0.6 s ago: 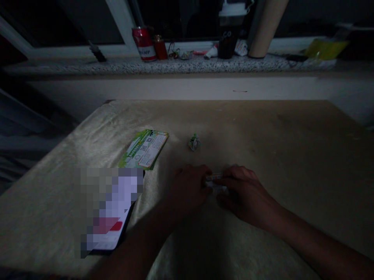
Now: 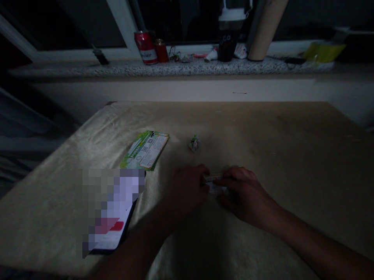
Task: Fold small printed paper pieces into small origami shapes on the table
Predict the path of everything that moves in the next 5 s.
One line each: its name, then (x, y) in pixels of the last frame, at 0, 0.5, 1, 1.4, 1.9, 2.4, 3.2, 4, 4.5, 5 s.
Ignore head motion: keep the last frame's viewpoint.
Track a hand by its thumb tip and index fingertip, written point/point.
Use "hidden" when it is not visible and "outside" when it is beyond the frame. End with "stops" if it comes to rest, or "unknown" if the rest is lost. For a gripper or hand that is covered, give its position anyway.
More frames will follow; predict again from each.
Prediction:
left hand: (204, 186)/(209, 177) (202, 186)/(206, 180) (203, 184)/(207, 182) (211, 189)/(206, 183) (196, 180)/(201, 180) (211, 188)/(216, 189) (221, 197)/(219, 186) (221, 205)/(218, 186) (217, 197)/(217, 187) (217, 196)/(217, 188)
right hand: (224, 197)/(213, 185) (223, 196)/(213, 183) (224, 196)/(212, 184) (223, 197)/(212, 184) (223, 197)/(212, 184) (224, 196)/(214, 184) (229, 194)/(215, 179) (222, 193)/(216, 183) (227, 182)/(223, 174) (222, 186)/(218, 186)

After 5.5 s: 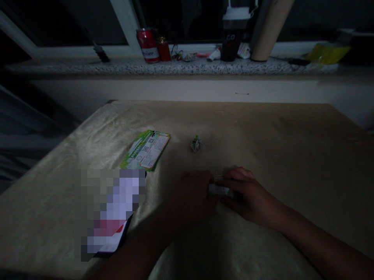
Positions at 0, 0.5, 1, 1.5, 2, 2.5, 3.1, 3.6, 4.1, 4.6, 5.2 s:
folded printed paper piece: (218, 187) (216, 187) (217, 187) (220, 185) (219, 191) (219, 190) (220, 190) (224, 175) (229, 191) (220, 186) (219, 187)
left hand: (214, 194)/(212, 190) (204, 187)/(201, 184) (209, 186)/(208, 184) (211, 189)/(209, 184) (212, 194)/(212, 182) (213, 194)/(212, 186) (212, 187)/(209, 191) (218, 188)/(224, 185) (212, 188)/(211, 184) (215, 197)/(217, 198) (211, 193)/(209, 193)
right hand: (224, 197)/(212, 185) (224, 200)/(211, 186) (224, 199)/(212, 185) (227, 185)/(224, 169) (230, 183)/(226, 167) (229, 182)/(226, 168) (231, 181)/(227, 166) (235, 176)/(231, 171) (234, 180)/(224, 175) (229, 201)/(225, 197) (228, 192)/(228, 195)

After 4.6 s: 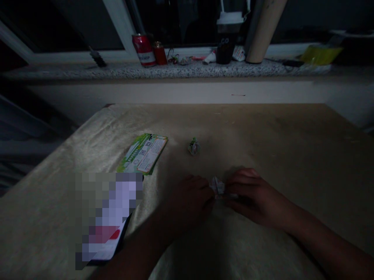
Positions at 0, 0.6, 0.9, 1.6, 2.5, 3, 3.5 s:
left hand: (213, 200)/(215, 201) (209, 195)/(207, 196) (208, 192)/(204, 194) (208, 191)/(201, 194) (218, 190)/(202, 192) (204, 194)/(198, 196) (198, 193)/(200, 193)
right hand: (227, 203)/(222, 199) (226, 195)/(226, 197) (226, 189)/(227, 193) (225, 187)/(228, 192) (221, 191)/(228, 192) (232, 189)/(239, 192) unknown

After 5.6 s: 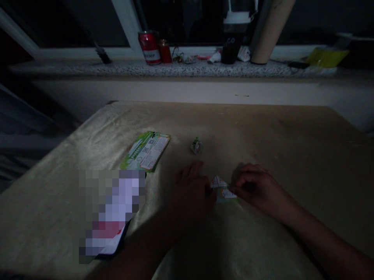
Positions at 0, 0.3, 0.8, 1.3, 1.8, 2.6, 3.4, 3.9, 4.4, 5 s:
folded printed paper piece: (221, 190) (220, 188) (219, 191) (218, 190) (222, 188) (228, 179) (224, 180) (229, 188) (233, 191) (228, 169)
left hand: (214, 192)/(209, 192) (221, 190)/(209, 192) (203, 192)/(201, 193) (197, 192)/(201, 190) (210, 192)/(214, 184) (219, 188)/(225, 186) (217, 184)/(218, 183) (224, 189)/(217, 178) (218, 193)/(218, 195) (219, 183)/(219, 184)
right hand: (231, 188)/(236, 193) (226, 191)/(232, 194) (233, 190)/(240, 194) (238, 184)/(240, 188) (234, 185)/(236, 189) (240, 183)/(240, 179) (238, 185)/(238, 186) (236, 185)/(237, 183) (234, 182)/(234, 176) (237, 176)/(240, 158)

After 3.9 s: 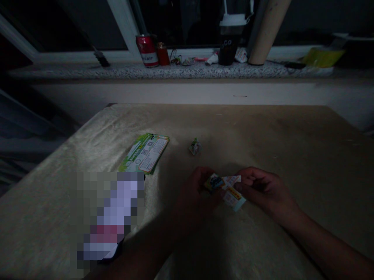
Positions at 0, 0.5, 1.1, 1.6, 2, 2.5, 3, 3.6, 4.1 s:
folded printed paper piece: (228, 190) (232, 192) (226, 171) (233, 201) (223, 208) (222, 208) (221, 210) (220, 212) (217, 216)
left hand: (223, 190)/(216, 179) (217, 194)/(217, 196) (218, 184)/(217, 185) (225, 193)/(225, 192) (225, 195)/(225, 198) (225, 196)/(225, 198) (226, 196)/(226, 199) (227, 199)/(226, 205) (226, 198)/(225, 203)
right hand: (234, 186)/(235, 184) (233, 183)/(232, 177) (235, 177)/(238, 159) (227, 195)/(233, 184) (228, 197)/(231, 196) (229, 196)/(229, 199) (230, 195)/(229, 195) (230, 201)/(227, 200) (233, 202)/(228, 205)

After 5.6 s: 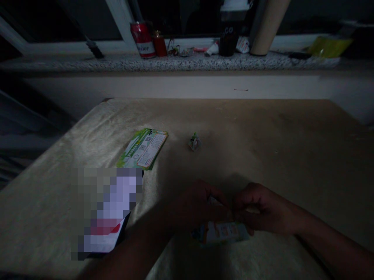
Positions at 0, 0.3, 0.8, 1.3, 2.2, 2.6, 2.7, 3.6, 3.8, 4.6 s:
folded printed paper piece: (221, 226) (221, 227) (223, 230) (224, 229) (225, 223) (220, 220) (220, 219) (224, 194) (217, 178) (214, 176)
left hand: (234, 218)/(229, 217) (234, 220)/(230, 218) (236, 221)/(233, 221) (238, 222)/(234, 221) (236, 214)/(231, 218) (230, 209)/(227, 211) (231, 208)/(228, 210) (223, 180)/(219, 184) (215, 170)/(210, 173) (228, 186)/(225, 188)
right hand: (232, 220)/(247, 233) (235, 222)/(251, 231) (241, 230)/(253, 227) (236, 223)/(255, 227) (232, 212)/(245, 222) (239, 198)/(248, 216) (237, 196)/(250, 214) (247, 178)/(241, 201) (235, 190)/(235, 200) (233, 195)/(230, 195)

